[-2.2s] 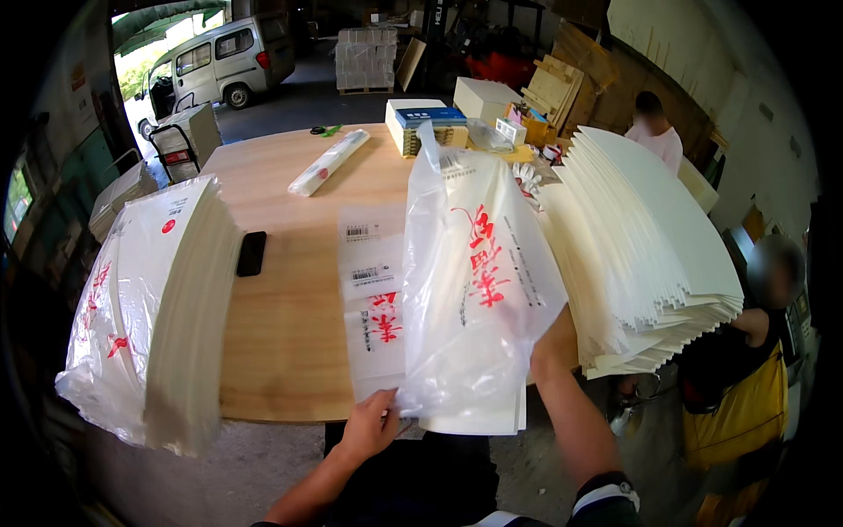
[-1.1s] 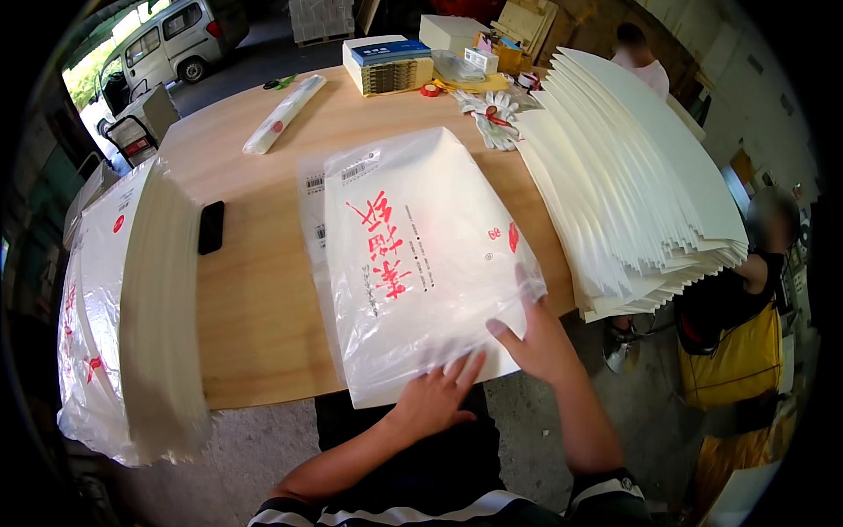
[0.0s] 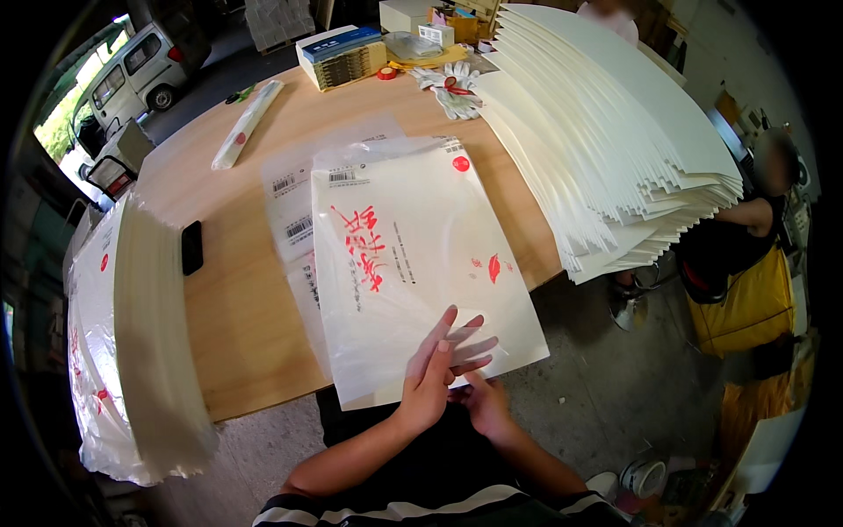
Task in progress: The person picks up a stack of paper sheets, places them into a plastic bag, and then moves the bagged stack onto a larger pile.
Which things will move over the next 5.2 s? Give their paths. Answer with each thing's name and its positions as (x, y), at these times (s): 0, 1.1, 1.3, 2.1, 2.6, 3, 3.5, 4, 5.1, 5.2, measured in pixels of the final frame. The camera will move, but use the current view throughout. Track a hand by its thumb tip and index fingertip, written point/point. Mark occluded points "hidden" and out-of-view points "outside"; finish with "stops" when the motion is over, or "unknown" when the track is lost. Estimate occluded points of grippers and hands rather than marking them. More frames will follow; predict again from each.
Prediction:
clear plastic bag with red print: (415, 263) (416, 258) (415, 259) (430, 251) (447, 242) (444, 252) (427, 260) (415, 272) (262, 226) (231, 234)
stack of white paper sheets: (418, 270) (417, 264) (416, 266) (432, 256) (451, 237) (445, 242) (424, 247) (414, 263) (262, 214) (230, 221)
left hand: (443, 339)/(451, 306) (448, 335)/(466, 315) (455, 336)/(473, 317) (421, 390)/(410, 351) (369, 398)/(381, 384) (414, 406)/(415, 381) (372, 324)/(371, 308) (362, 342)/(355, 322) (165, 367)/(135, 314) (135, 368)/(108, 317)
right hand: (466, 373)/(462, 362) (478, 359)/(465, 342) (476, 360)/(456, 346) (473, 357)/(479, 326) (491, 330)/(489, 311) (487, 330)/(481, 311) (491, 328)/(488, 309) (571, 327)/(559, 328) (425, 295)/(415, 262) (384, 293)/(373, 258)

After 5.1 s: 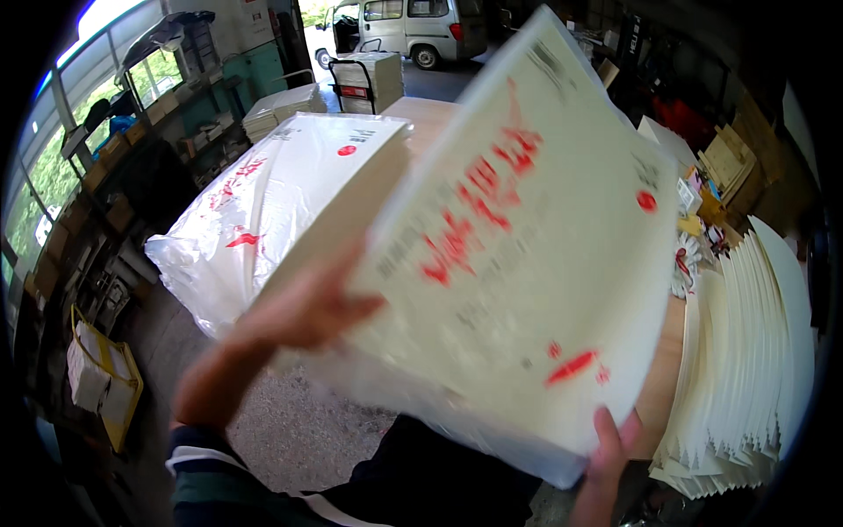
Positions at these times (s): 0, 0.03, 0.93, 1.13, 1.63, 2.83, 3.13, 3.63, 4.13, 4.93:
clear plastic bag with red print: (516, 263) (489, 246) (283, 220) (283, 220) (271, 226) (259, 183) stops
stack of white paper sheets: (520, 253) (493, 235) (289, 212) (290, 213) (275, 218) (265, 181) stops
clear plastic bag with red print: (531, 334) (531, 334) (531, 334) (531, 334) (531, 334) (566, 332) (573, 315) (567, 322) (572, 335) (577, 330)
left hand: (375, 302)/(382, 236) (340, 275)/(347, 209) (174, 242)/(181, 222) (166, 245)/(171, 224) (156, 256)/(154, 231) (529, 267)/(530, 254) (537, 241)/(535, 238) (546, 352)/(560, 338) (515, 427)/(528, 398) (533, 403)/(524, 391)
right hand: (600, 412)/(606, 384) (586, 393)/(591, 363) (225, 313)/(262, 272) (231, 318)/(273, 271) (232, 349)/(274, 286) (521, 434)/(532, 410) (512, 441)/(526, 418) (542, 455)/(556, 437) (565, 450)/(576, 437) (602, 421)/(597, 416)

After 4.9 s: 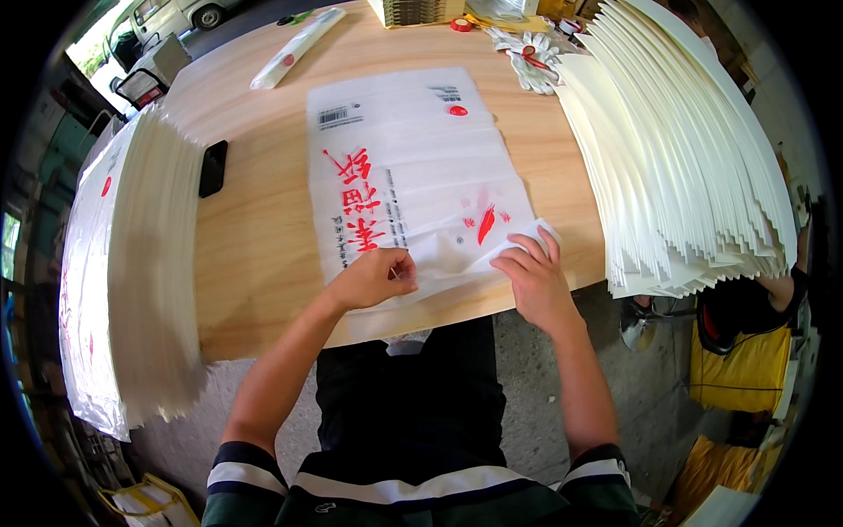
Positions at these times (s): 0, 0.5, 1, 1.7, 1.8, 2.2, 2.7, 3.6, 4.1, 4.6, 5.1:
clear plastic bag with red print: (416, 187) (416, 189) (417, 194) (424, 193) (421, 193) (427, 188) (448, 186) (438, 203) (406, 192) (355, 147) (234, 21)
clear plastic bag with red print: (384, 101) (384, 101) (384, 101) (384, 101) (384, 101) (384, 101) (384, 101) (410, 144) (420, 205) (440, 234) (414, 224)
left hand: (421, 290)/(405, 281) (424, 276)/(413, 277) (427, 303)/(429, 295) (441, 274)/(438, 267) (440, 273)/(442, 262) (431, 244)/(431, 239) (349, 148)/(361, 135) (343, 175)/(364, 152) (305, 126)/(308, 103) (184, 38)/(191, 30) unknown
right hand: (514, 273)/(504, 271) (444, 302)/(440, 279) (465, 275)/(476, 275) (460, 313)/(466, 306) (454, 302)/(466, 294) (462, 270)/(463, 271) (529, 212)/(526, 199) (502, 272)/(498, 261) (500, 293)/(488, 289) (531, 307)/(523, 308) (520, 334)/(511, 336)

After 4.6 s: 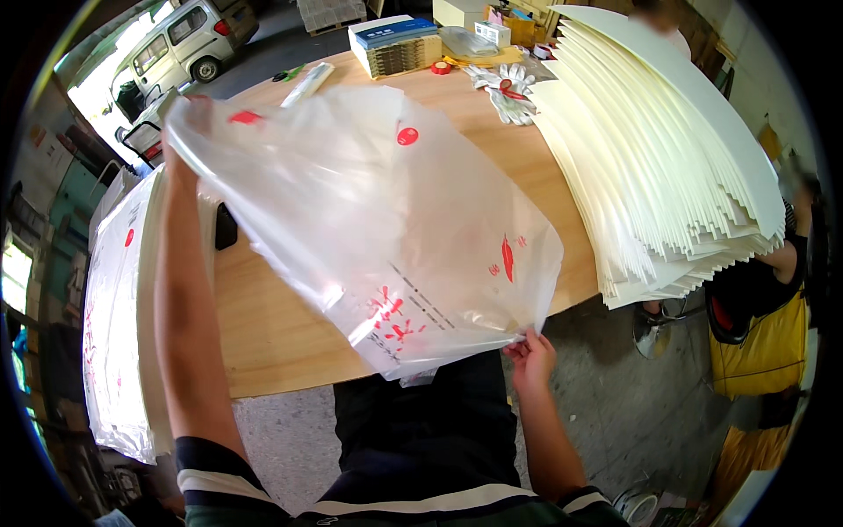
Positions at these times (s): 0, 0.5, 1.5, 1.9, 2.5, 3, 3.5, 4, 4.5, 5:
clear plastic bag with red print: (356, 198) (238, 90) (231, 210) (330, 190) (401, 160) (383, 68) (386, 161) (407, 198) (421, 201) (401, 203)
clear plastic bag with red print: (441, 270) (415, 263) (387, 222) (426, 245) stops
right hand: (531, 328)/(524, 330) (523, 355)/(515, 357) (395, 157)/(397, 139) (365, 282)/(437, 224) (499, 144)/(506, 147) (491, 135)/(487, 123) (487, 196)/(479, 192) (435, 241)/(463, 207) (495, 210)/(499, 194) (484, 178)/(471, 170)

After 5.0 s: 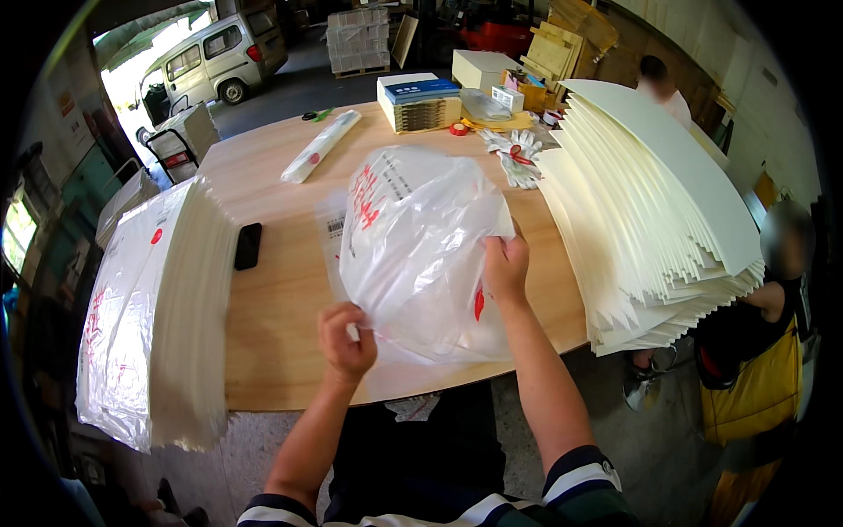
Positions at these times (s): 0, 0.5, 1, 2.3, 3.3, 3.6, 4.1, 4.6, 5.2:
clear plastic bag with red print: (424, 248) (437, 253) (445, 262) (422, 258) (422, 258) (422, 258) (422, 258) (422, 258) (428, 250)
stack of white paper sheets: (672, 155) (672, 155) (718, 181) (656, 284) (609, 273) (602, 292) (596, 300) (588, 349) (491, 347)
left hand: (358, 309)/(357, 306) (391, 297)/(382, 268) (449, 365)/(453, 346) (586, 289)/(586, 262) (540, 459)/(565, 393) (525, 430)/(516, 366) (537, 424)/(527, 371) (417, 307)/(427, 282) (483, 317)/(498, 295)
right hand: (491, 234)/(481, 226) (550, 276)/(566, 256) (725, 276)/(737, 256) (750, 304)/(728, 306) (559, 419)/(572, 394) (587, 416)/(584, 407) (584, 424)/(581, 417) (614, 460)/(620, 455) (526, 390)/(529, 377)

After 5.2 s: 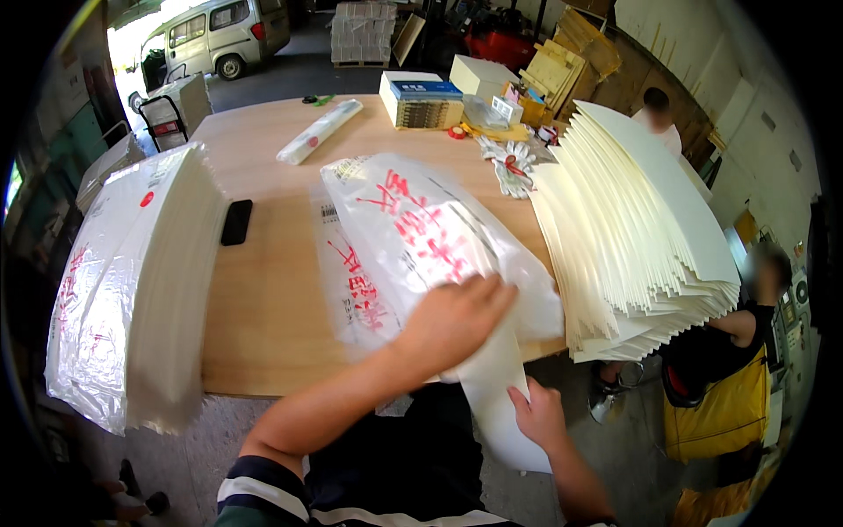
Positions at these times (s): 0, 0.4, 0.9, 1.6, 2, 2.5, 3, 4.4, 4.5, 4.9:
clear plastic bag with red print: (435, 244) (461, 249) (401, 246) (396, 282) (398, 296) (401, 294) stops
stack of white paper sheets: (487, 343) (463, 264) (413, 261) (400, 295) (403, 303) (408, 295) (409, 286) stops
left hand: (486, 312)/(502, 293) (489, 424)/(515, 401) (424, 382)/(434, 360) (400, 392)/(409, 376) (438, 374)/(444, 367) (444, 385)/(449, 372) (435, 410)/(450, 386) (311, 400)/(306, 387) (316, 365)/(325, 357) (341, 364)/(342, 350)
right hand: (511, 389)/(514, 377) (464, 316)/(471, 302) (423, 269)/(444, 240) (447, 402)/(448, 396) (453, 403)/(449, 398) (442, 382)/(440, 373) (436, 364)/(432, 352) (431, 345)/(425, 332) (431, 343)/(423, 331) (515, 353)/(514, 340)

